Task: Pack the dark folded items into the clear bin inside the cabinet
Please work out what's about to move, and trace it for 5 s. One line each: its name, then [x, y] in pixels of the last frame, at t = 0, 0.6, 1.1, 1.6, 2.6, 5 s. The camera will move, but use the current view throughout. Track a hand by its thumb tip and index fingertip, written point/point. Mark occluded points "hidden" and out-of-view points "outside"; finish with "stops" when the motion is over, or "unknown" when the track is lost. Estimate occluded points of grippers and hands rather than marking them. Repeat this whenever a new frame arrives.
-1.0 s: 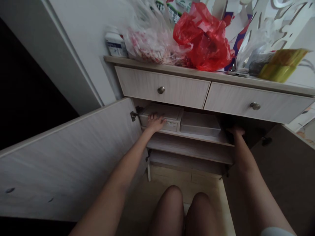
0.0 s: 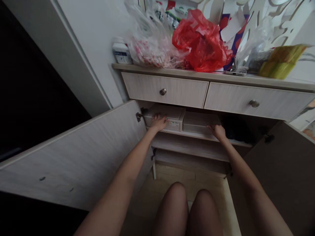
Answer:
light wood cabinet door: [94, 161] [94, 161] [96, 161] [138, 161] [166, 139] [166, 141]
light wood cabinet door: [278, 177] [278, 177] [269, 180] [260, 183] [233, 148] [238, 153]
left hand: [168, 119]/[166, 115] [163, 120]/[161, 111] [71, 177]/[79, 158] [117, 189]/[123, 180] [194, 135]/[193, 137] [190, 126]/[193, 139]
right hand: [207, 127]/[211, 130] [233, 148]/[230, 140] unknown

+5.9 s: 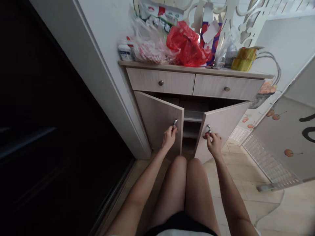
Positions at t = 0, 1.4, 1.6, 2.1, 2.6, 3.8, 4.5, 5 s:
light wood cabinet door: [162, 126] [111, 135] stops
light wood cabinet door: [220, 130] [254, 147] stops
clear plastic bin: [193, 112] [193, 112] [193, 112] [194, 111] [192, 132] [189, 154] stops
dark plaid folded umbrella: hidden [214, 109] [214, 109] [214, 109] [214, 109] [214, 109] [200, 122] [187, 146]
left hand: [175, 129]/[176, 131] [124, 136]/[122, 132] [178, 113]/[178, 113] [180, 113]/[181, 115] [173, 138]/[176, 139] [169, 151]/[171, 151] stops

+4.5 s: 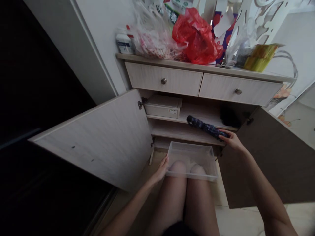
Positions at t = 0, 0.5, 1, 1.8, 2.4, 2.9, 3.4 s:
dark plaid folded umbrella: [207, 128] [192, 155] stops
navy folded umbrella: [226, 117] [226, 117] [226, 117] [226, 118] [205, 157] [190, 159] [191, 159]
right hand: [217, 136]/[217, 131] [205, 158]/[200, 152] [208, 133]/[207, 132] [224, 126]/[227, 124] [215, 159]/[210, 152] [205, 166]/[200, 160] [229, 121]/[232, 119]

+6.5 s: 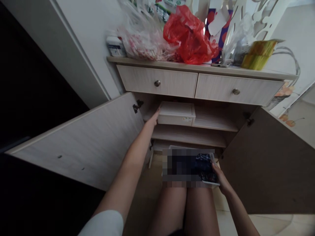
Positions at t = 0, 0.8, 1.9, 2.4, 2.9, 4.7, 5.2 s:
clear plastic bin: [191, 167] [215, 143] hidden hidden hidden hidden hidden
white rectangular box: [177, 113] [163, 134] [180, 142] [191, 128] [193, 117] [192, 108] [192, 108]
dark plaid folded umbrella: [192, 159] [217, 135] hidden hidden hidden hidden hidden
navy folded umbrella: [191, 166] [216, 141] hidden hidden hidden hidden hidden
dark checked folded umbrella: [193, 174] [213, 150] hidden hidden hidden hidden hidden
left hand: [162, 106]/[161, 110] [137, 134]/[142, 134] [154, 141]/[159, 142] [168, 126]/[171, 129] [175, 115]/[174, 117] [178, 113]/[177, 113] unknown
right hand: [212, 163]/[204, 160] [238, 147]/[233, 145] unknown

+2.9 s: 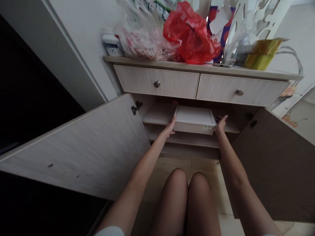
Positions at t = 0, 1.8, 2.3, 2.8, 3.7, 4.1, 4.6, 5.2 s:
light wood cabinet door: [91, 151] [91, 151] [91, 151] [120, 152] [162, 131] stops
light wood cabinet door: [270, 164] [270, 164] [270, 164] [254, 155] [224, 138] stops
white rectangular box: [194, 120] [193, 111] stops
right hand: [225, 116]/[216, 117] [209, 120]/[213, 118] unknown

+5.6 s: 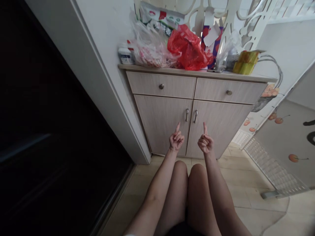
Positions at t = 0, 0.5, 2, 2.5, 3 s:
light wood cabinet door: [165, 126] [165, 126] [107, 141] stops
light wood cabinet door: [219, 129] [219, 129] [257, 155] stops
white rectangular box: [192, 108] [192, 108] [192, 108] [192, 108] [185, 110]
left hand: [178, 131]/[177, 123] [189, 119]/[189, 118] [120, 147]/[116, 143] [186, 112]/[186, 106] [177, 112]/[177, 107]
right hand: [204, 135]/[203, 123] [193, 118]/[194, 117] unknown

